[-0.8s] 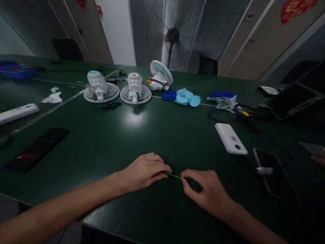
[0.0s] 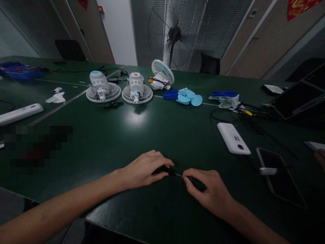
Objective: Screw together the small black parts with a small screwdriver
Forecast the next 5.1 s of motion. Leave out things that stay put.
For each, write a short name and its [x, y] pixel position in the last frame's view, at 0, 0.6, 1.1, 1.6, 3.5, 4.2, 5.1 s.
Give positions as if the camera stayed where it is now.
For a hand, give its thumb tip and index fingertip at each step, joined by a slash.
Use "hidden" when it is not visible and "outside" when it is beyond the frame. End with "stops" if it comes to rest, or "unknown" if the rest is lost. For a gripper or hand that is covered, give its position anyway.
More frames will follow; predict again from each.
small black plastic casing: [169, 171] [130, 128] [115, 124] [120, 125] stops
left hand: [166, 176]/[174, 167] [129, 132]/[133, 128] [116, 126]/[117, 121] [118, 126]/[121, 123] [121, 130]/[121, 124] [112, 121]/[111, 119] [123, 124]/[123, 121]

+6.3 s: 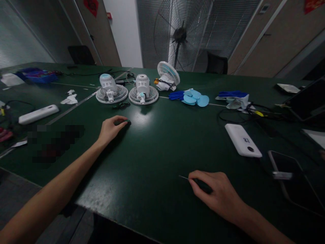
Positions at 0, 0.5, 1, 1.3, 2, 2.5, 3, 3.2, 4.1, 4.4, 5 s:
small dark-handled screwdriver: [196, 181] [196, 181] [196, 181] [195, 182] [196, 181] [196, 182] [196, 180] [197, 180] [195, 178] [201, 174] [208, 171]
small black plastic casing: [127, 123] [126, 122] [125, 122] [125, 122] [123, 122] [124, 123] [154, 147] [175, 173] [176, 173] [175, 171] hidden
tiny green circuit board: hidden hidden hidden hidden hidden hidden hidden hidden [182, 165] [189, 160] hidden
left hand: [127, 123]/[126, 120] [126, 123]/[125, 120] [125, 122]/[123, 120] [125, 122]/[124, 119] [123, 122]/[122, 121] [125, 123]/[123, 120] [152, 149]/[151, 149] [175, 177]/[176, 176] [175, 177]/[176, 170] [173, 175]/[176, 167] [158, 151]/[166, 144]
right hand: [193, 183]/[188, 183] [192, 183]/[188, 184] [192, 183]/[189, 185] [193, 184]/[189, 184] [192, 183]/[190, 185] [192, 184]/[188, 184] [192, 182]/[189, 183] [193, 181]/[190, 183] [192, 178]/[187, 178] [197, 174]/[193, 175] [202, 169]/[199, 169]

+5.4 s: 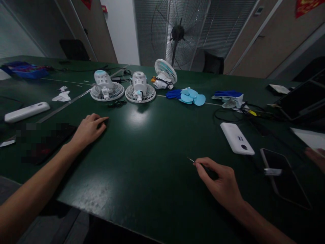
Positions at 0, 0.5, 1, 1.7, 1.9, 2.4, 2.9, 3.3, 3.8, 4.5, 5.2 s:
left hand: [108, 125]/[110, 119] [111, 124]/[112, 124] [105, 118]/[103, 114] [99, 117]/[99, 113] [101, 118]/[99, 115] [100, 119]/[99, 114] [103, 123]/[102, 121] stops

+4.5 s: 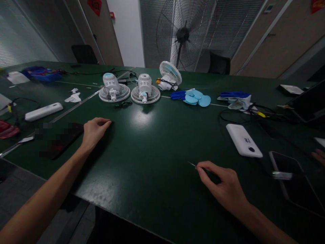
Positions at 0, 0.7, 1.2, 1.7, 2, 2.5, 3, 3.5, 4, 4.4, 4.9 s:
small dark-handled screwdriver: [205, 170] [204, 171] [204, 171] [204, 171] [204, 171] [204, 172] [204, 172] [202, 172] [198, 182] [196, 179] [196, 179]
small black plastic casing: [112, 122] [112, 122] [113, 123] [113, 123] [113, 122] [114, 123] [114, 123] [147, 141] [179, 170] [177, 169] [175, 169]
tiny green circuit board: hidden hidden hidden hidden hidden hidden hidden hidden [178, 173] [178, 173] [171, 172]
left hand: [111, 122]/[110, 122] [112, 123]/[111, 121] [113, 124]/[112, 122] [114, 125]/[112, 121] [113, 125]/[113, 123] [113, 125]/[113, 124] [114, 125]/[112, 123] [143, 145]/[148, 142] [177, 177]/[183, 173] [176, 178]/[182, 172] [175, 177]/[181, 169]
right hand: [200, 171]/[196, 170] [200, 172]/[195, 170] [199, 171]/[195, 171] [200, 171]/[195, 170] [199, 172]/[195, 171] [199, 172]/[196, 173] [199, 172]/[195, 172] [198, 173]/[194, 173] [195, 182]/[191, 183] [193, 179]/[189, 179] [193, 179]/[188, 179]

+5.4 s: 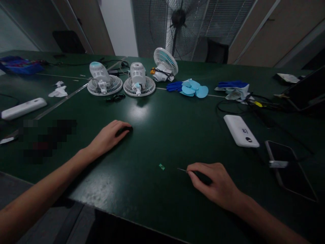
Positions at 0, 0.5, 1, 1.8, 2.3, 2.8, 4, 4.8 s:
small black plastic casing: [128, 129] [114, 120] stops
left hand: [128, 133]/[130, 128] [125, 129]/[126, 121] [159, 165]/[160, 164] [116, 119]/[116, 116] [114, 119]/[115, 116] [115, 119]/[115, 116] [115, 121]/[114, 115] [113, 118]/[112, 113]

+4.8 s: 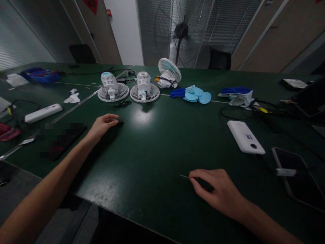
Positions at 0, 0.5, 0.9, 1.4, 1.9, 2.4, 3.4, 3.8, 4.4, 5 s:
small dark-handled screwdriver: [197, 180] [197, 180] [197, 180] [198, 177] [197, 179] [203, 170] [204, 173] stops
small black plastic casing: [120, 123] [119, 123] [121, 123] [166, 161] [177, 171] [175, 169] hidden hidden hidden hidden
left hand: [120, 122]/[119, 118] [117, 122]/[117, 120] [120, 125]/[119, 124] [160, 163]/[164, 164] [175, 176]/[178, 175] [174, 176]/[177, 177] [182, 198]/[192, 180] [142, 148]/[146, 134] [112, 124]/[114, 122] [110, 122]/[113, 120]
right hand: [194, 181]/[188, 180] [194, 182]/[188, 180] [193, 182]/[188, 181] [194, 179]/[189, 177] [194, 179]/[190, 180] [196, 172]/[191, 173] [198, 172]/[194, 172] [198, 173]/[193, 172] stops

